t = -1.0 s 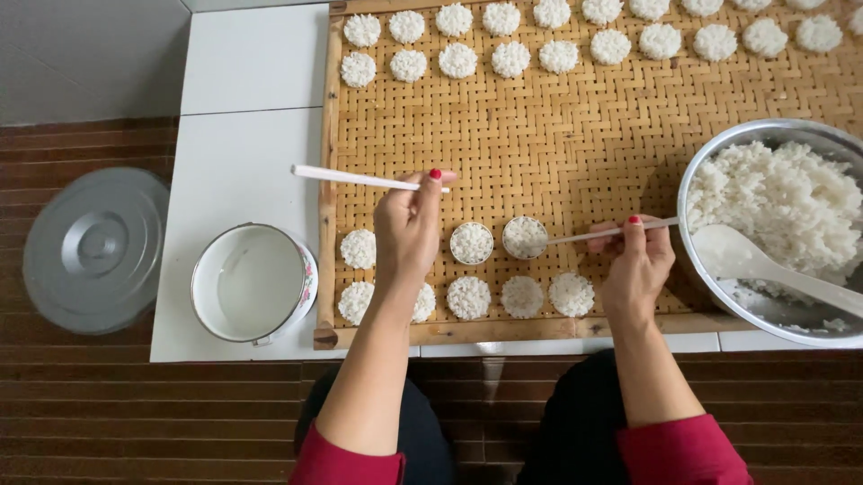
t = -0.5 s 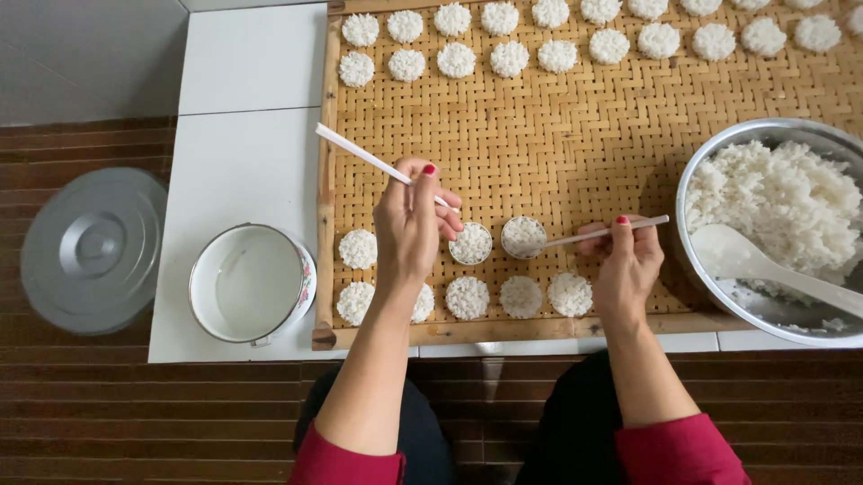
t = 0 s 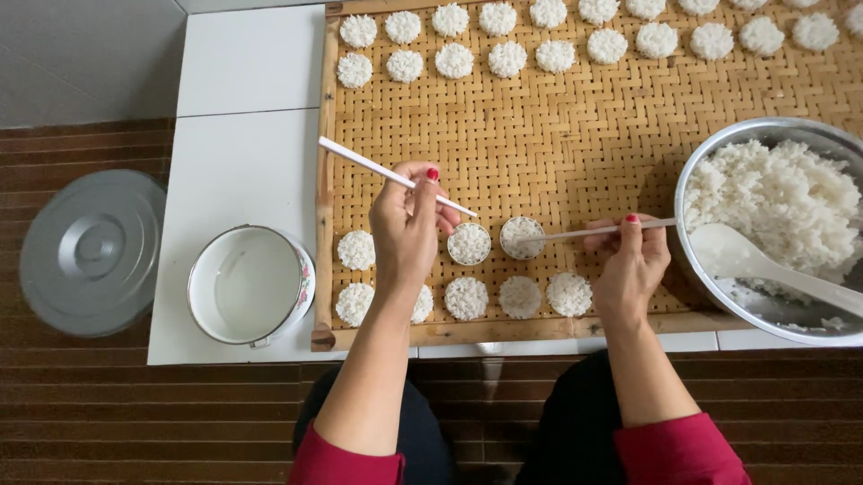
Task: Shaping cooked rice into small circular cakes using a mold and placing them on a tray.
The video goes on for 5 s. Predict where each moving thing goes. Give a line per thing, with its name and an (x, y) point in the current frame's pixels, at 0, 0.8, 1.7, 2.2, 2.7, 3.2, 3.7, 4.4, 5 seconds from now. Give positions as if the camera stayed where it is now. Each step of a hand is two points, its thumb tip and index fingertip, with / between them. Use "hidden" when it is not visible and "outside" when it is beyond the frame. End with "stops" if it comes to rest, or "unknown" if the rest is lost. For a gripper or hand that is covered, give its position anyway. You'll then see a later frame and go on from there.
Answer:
white plastic chopstick: (398, 178) (407, 182) (414, 184) stops
left hand: (430, 172)/(445, 172) (442, 177)/(453, 180) (449, 181)/(458, 185) stops
right hand: (638, 217)/(627, 222) (621, 213)/(610, 216) (655, 213)/(642, 217) (652, 211)/(640, 215) (636, 208)/(623, 210) (648, 210)/(634, 213) (645, 214)/(633, 219) (648, 217)/(636, 222) (632, 217)/(622, 221)

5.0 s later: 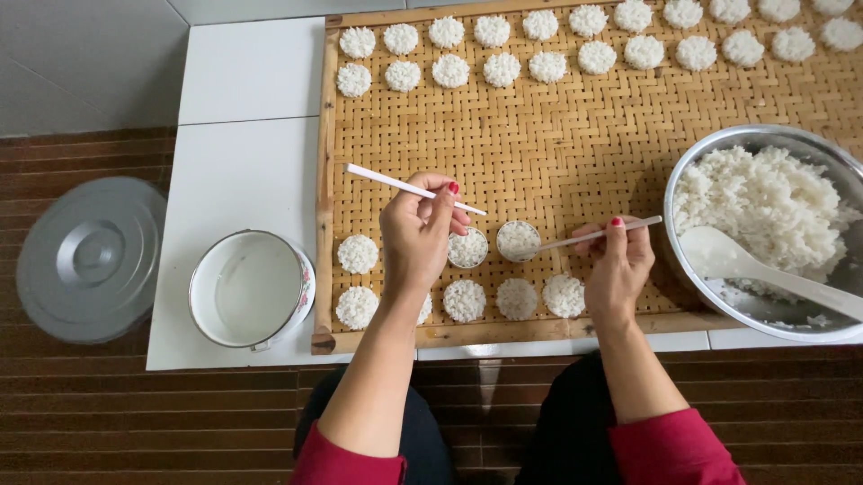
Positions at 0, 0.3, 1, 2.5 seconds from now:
white plastic chopstick: (592, 236) (599, 239) (604, 237) (617, 233)
right hand: (624, 219)/(614, 223) (636, 220)/(626, 226) (641, 220)/(627, 227) (653, 218)/(643, 223)

